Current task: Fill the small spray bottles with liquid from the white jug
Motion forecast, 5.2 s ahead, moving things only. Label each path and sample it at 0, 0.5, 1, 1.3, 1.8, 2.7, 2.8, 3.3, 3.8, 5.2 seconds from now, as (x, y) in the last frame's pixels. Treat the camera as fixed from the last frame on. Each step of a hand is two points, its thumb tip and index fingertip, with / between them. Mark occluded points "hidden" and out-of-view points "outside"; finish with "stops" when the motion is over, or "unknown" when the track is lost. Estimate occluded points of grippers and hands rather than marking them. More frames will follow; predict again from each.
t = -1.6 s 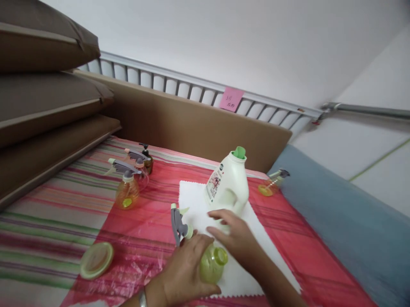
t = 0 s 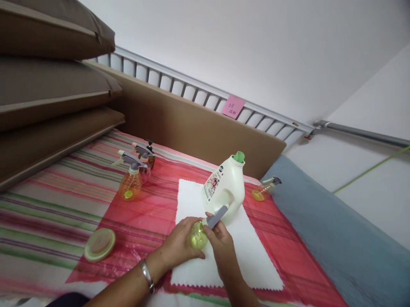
yellow translucent spray bottle: (198, 236) (196, 236) (196, 237) (196, 236) (194, 234) (192, 246) stops
left hand: (204, 258)/(202, 219) (203, 258)/(202, 220) (203, 257)/(202, 220) (202, 257)/(201, 219) (204, 234)/(204, 215) (207, 220)/(207, 211) (210, 221)/(210, 218) (207, 215)/(207, 215) unknown
right hand: (205, 223)/(205, 213) (204, 226)/(207, 218) (200, 227)/(205, 220) (199, 225)/(204, 220) (196, 226)/(201, 219) (199, 227)/(200, 216) (198, 226)/(199, 216) (200, 226)/(200, 214) (198, 224)/(198, 215) (214, 225)/(209, 214)

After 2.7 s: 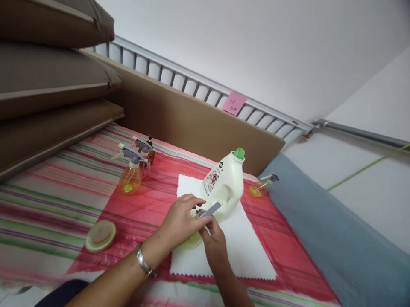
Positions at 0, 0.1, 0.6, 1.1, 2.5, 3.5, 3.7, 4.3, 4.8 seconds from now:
right hand: (198, 220)/(199, 210) (198, 220)/(199, 210) (200, 219)/(199, 208) (197, 217)/(197, 209) (214, 219)/(209, 208) (211, 212)/(205, 209) stops

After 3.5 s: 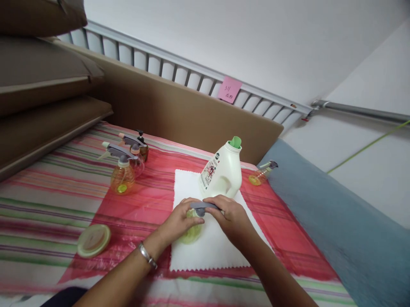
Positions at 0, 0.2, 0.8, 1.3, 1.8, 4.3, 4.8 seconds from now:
yellow translucent spray bottle: (190, 229) (190, 230) (189, 230) (187, 231) (198, 231) (269, 189) (269, 189)
grey trigger spray head with tube: (202, 207) (202, 208) (203, 208) (202, 208) (211, 221) (281, 177) (281, 177)
left hand: (206, 221)/(205, 209) (206, 220)/(203, 211) (205, 223)/(202, 213) (203, 226)/(203, 210) (198, 240)/(202, 212) (190, 225)/(190, 225) unknown
right hand: (207, 207)/(202, 204) (207, 207)/(202, 206) (206, 208)/(200, 206) (207, 208)/(202, 205) (217, 234)/(206, 213) unknown

